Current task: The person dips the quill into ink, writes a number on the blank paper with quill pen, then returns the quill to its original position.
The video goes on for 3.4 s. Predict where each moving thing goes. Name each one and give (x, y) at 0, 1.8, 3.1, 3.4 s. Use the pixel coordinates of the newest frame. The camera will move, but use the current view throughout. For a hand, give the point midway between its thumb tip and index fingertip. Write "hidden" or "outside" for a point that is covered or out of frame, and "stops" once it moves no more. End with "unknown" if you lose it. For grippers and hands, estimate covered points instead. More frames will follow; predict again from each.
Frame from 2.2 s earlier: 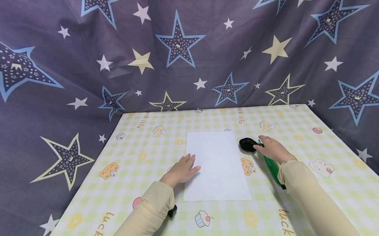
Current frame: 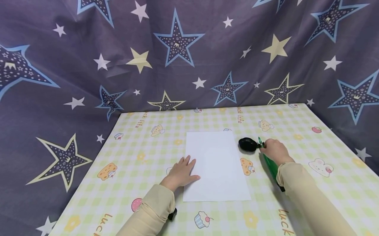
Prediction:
green feather quill pen: (270, 163) (263, 157) (252, 137) (270, 128)
right hand: (258, 150) (256, 136) (254, 138) (254, 135)

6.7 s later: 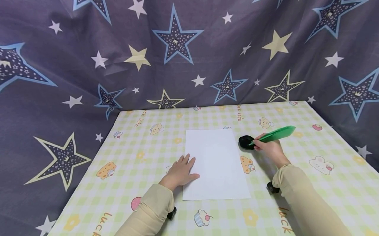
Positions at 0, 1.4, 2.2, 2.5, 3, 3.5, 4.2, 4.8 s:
green feather quill pen: (272, 136) (273, 134) (271, 129) (268, 127) (259, 122) (250, 121) (238, 122) (230, 124)
right hand: (249, 140) (251, 138) (247, 134) (244, 132) (237, 128) (228, 127) (218, 129) (212, 131)

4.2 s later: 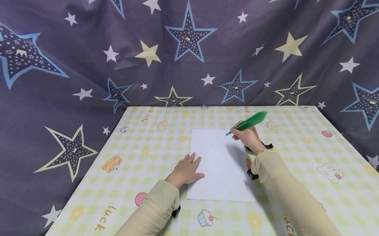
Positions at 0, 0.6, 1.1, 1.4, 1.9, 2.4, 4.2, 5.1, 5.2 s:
green feather quill pen: (247, 123) (239, 125) (234, 126) (233, 127) (231, 129) (231, 129) (228, 130) (228, 135) (228, 135)
right hand: (226, 129) (220, 132) (216, 134) (215, 135) (214, 136) (215, 136) (212, 139) (211, 144) (211, 145)

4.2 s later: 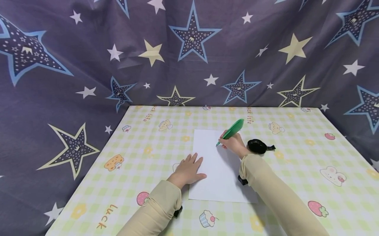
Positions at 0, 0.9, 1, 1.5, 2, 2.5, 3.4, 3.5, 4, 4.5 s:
green feather quill pen: (231, 131) (230, 136) (231, 136) (231, 139) (232, 143) (234, 147) (242, 152) (242, 152) (247, 152) (250, 150)
right hand: (215, 139) (214, 144) (214, 145) (214, 148) (214, 153) (216, 157) (223, 164) (224, 164) (229, 164) (233, 162)

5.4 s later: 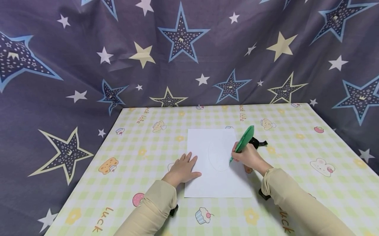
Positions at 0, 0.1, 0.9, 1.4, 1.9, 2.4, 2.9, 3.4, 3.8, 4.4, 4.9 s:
green feather quill pen: (243, 142) (243, 142) (239, 138) (235, 137) (230, 137) (227, 137) (224, 139) (223, 140) (222, 142) (222, 144) (226, 139)
right hand: (227, 153) (227, 153) (224, 148) (220, 147) (216, 147) (212, 148) (210, 149) (208, 151) (208, 152) (207, 155) (210, 150)

